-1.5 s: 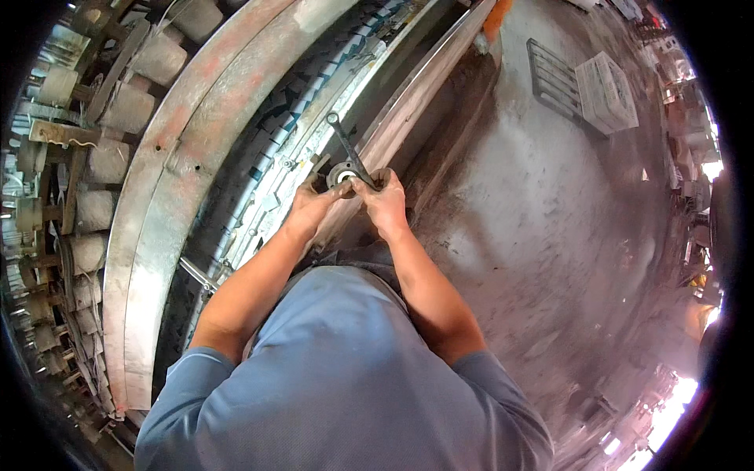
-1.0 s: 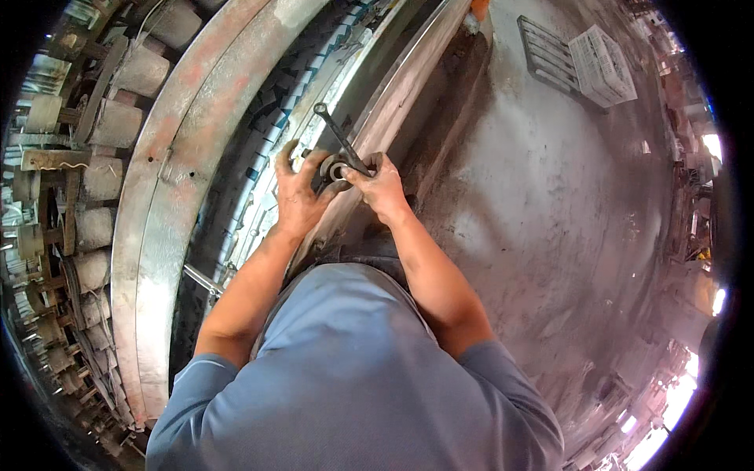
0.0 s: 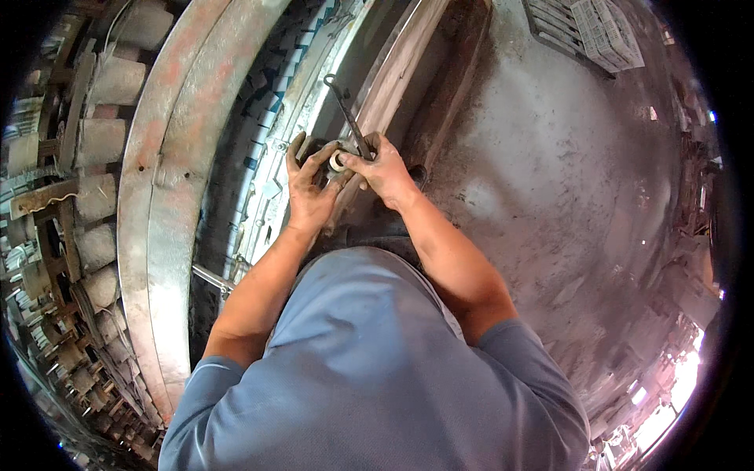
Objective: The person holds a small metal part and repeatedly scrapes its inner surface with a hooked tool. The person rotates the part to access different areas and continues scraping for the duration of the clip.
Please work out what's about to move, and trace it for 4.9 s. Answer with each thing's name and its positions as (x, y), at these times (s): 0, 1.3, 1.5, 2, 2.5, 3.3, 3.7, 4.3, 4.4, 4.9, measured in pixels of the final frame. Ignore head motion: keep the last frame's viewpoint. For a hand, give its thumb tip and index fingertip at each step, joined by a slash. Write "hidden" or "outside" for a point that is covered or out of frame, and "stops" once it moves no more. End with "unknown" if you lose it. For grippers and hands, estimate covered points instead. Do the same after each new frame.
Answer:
dark metal ring wrench: (351, 121) (319, 154) (316, 149) (369, 130) (350, 123) (338, 126) (346, 128) (357, 128) (356, 127) (340, 128)
right hand: (340, 155)/(356, 151) (338, 175)/(346, 160) (337, 172)/(345, 158) (357, 161)/(370, 152) stops

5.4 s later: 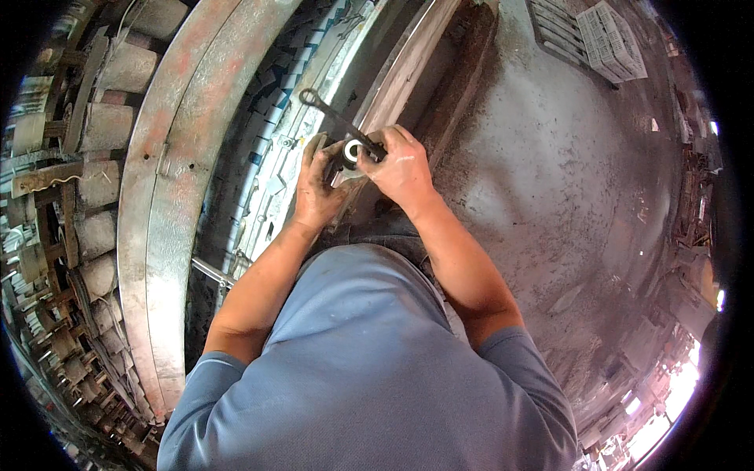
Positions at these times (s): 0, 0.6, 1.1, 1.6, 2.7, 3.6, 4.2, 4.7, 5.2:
dark metal ring wrench: (346, 125) (345, 132) (358, 126) (369, 128) (373, 129) (397, 150) (357, 171) (359, 169) (358, 164)
left hand: (365, 182)/(340, 144) (364, 183)/(340, 142) (340, 167)/(312, 156) (343, 156)/(335, 145) (352, 177)/(331, 139) (348, 176)/(347, 146) (344, 172)/(342, 146) stops
right hand: (362, 153)/(376, 142) (357, 160)/(375, 150) (364, 159)/(376, 150) (352, 161)/(365, 155) (353, 158)/(366, 158) (389, 178)/(391, 169) (377, 194)/(379, 177) (377, 191)/(380, 177) (374, 185)/(379, 180)

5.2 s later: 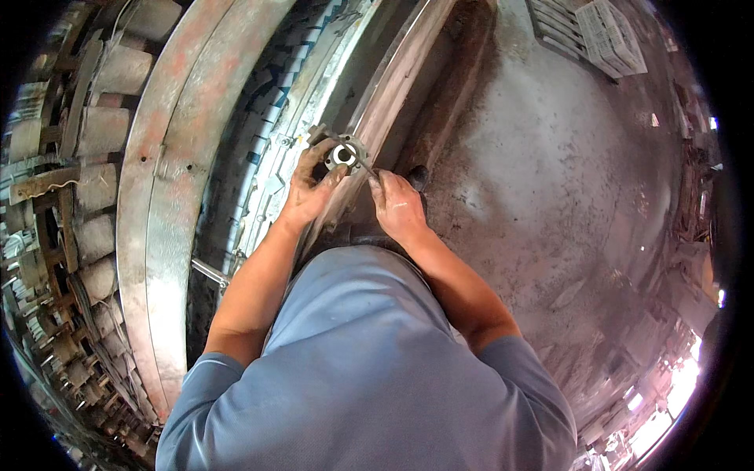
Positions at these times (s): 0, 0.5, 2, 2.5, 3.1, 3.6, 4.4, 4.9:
dark metal ring wrench: (357, 161) (371, 127) (363, 131) (361, 125) (363, 125) (364, 124) (371, 120) (370, 121)
left hand: (344, 170)/(336, 141) (341, 168)/(336, 138) (337, 170)/(341, 159) (339, 168)/(343, 162) (337, 170)/(344, 162) (342, 169)/(346, 162) (327, 169)/(318, 157) (327, 157)/(316, 152)
right hand: (373, 183)/(378, 178) (358, 159)/(367, 144) (358, 158)/(359, 145) (356, 154)/(359, 139) (354, 155)/(357, 144) (351, 152)/(355, 143) stops

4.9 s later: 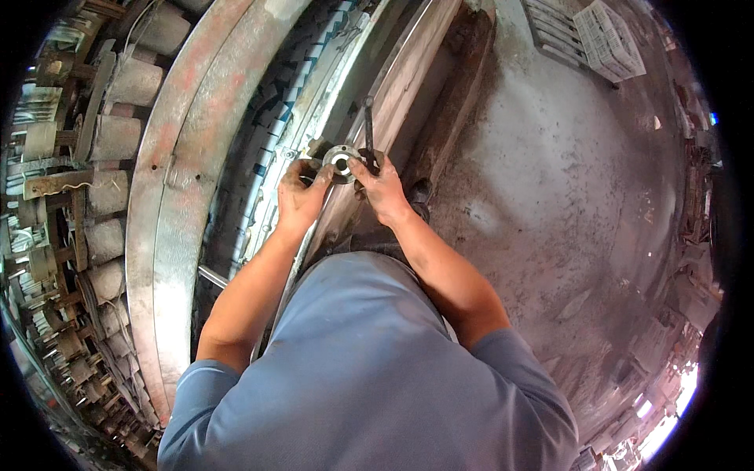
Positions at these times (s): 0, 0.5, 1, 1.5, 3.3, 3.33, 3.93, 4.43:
dark metal ring wrench: (369, 134) (365, 138) (364, 138) (364, 137) (362, 133) (361, 133) (361, 136) (358, 151)
left hand: (327, 169)/(318, 164) (336, 179)/(331, 172) (331, 178)/(331, 174) (326, 178)/(332, 174) (331, 167)/(324, 151) (332, 165)/(327, 150) (332, 169)/(339, 159) (333, 174)/(329, 161)
right hand: (350, 162)/(357, 158) (347, 165)/(353, 158) (347, 167)/(355, 160) (346, 169)/(354, 159) (345, 164)/(352, 160) (345, 165)/(351, 161) (349, 167)/(355, 160) (339, 180)/(353, 175)

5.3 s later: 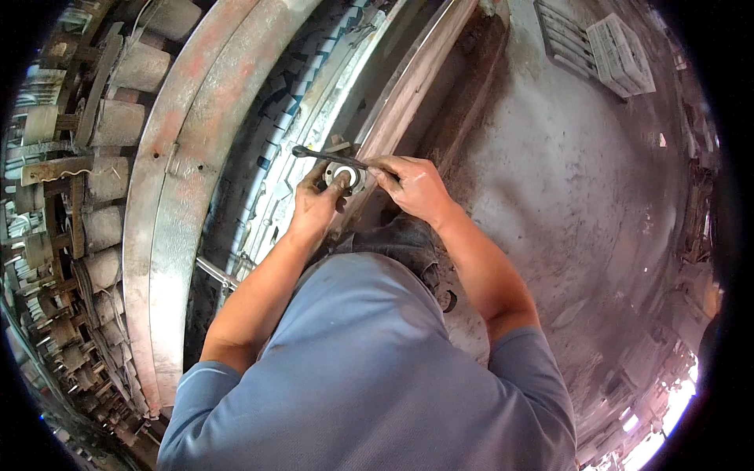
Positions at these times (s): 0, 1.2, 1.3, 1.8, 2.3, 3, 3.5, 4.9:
dark metal ring wrench: (344, 161) (343, 162) (335, 152) (339, 164) (335, 158) (336, 163) (337, 155) (325, 150)
left hand: (347, 175)/(336, 161) (349, 179)/(340, 166) (347, 172)/(341, 161) (350, 176)/(337, 163) (351, 184)/(335, 161) (351, 187)/(339, 165) (367, 193)/(337, 160) (364, 195)/(336, 164)
right hand: (376, 173)/(371, 159) (371, 182)/(366, 165) (369, 174)/(364, 157) (367, 181)/(361, 166) (371, 181)/(364, 166) (370, 182)/(356, 164) (371, 178)/(358, 157) (372, 185)/(351, 157)

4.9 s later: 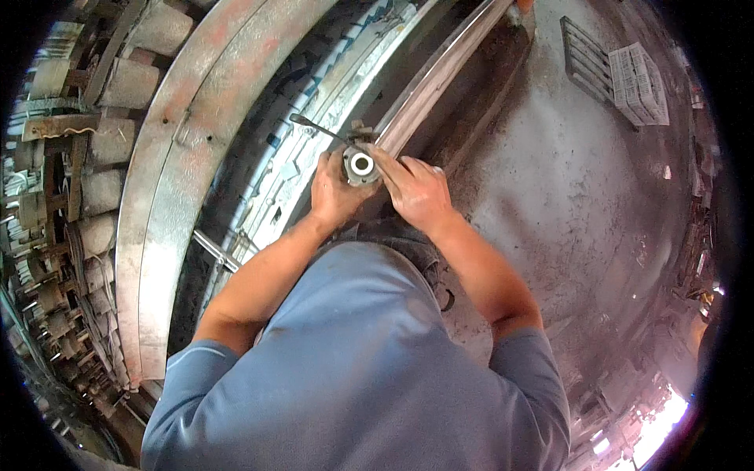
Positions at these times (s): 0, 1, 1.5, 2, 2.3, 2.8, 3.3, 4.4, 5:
dark metal ring wrench: (344, 139) (358, 158) (352, 164) (358, 164) (359, 167) (462, 157) (445, 146) (407, 169) (390, 176)
left hand: (375, 189)/(351, 154) (372, 184)/(351, 154) (376, 180)/(349, 153) (373, 177)/(349, 153) (374, 178)/(348, 156) (381, 181)/(352, 155) (380, 179)/(356, 151) (368, 184)/(359, 147) (369, 180)/(360, 142)
right hand: (386, 180)/(370, 149) (391, 199)/(380, 170) (386, 203)/(379, 177) (387, 203)/(379, 178) (384, 202)/(382, 176) (435, 166)/(436, 175) (409, 134)/(409, 155) (412, 203)/(415, 184) (414, 204)/(414, 186)

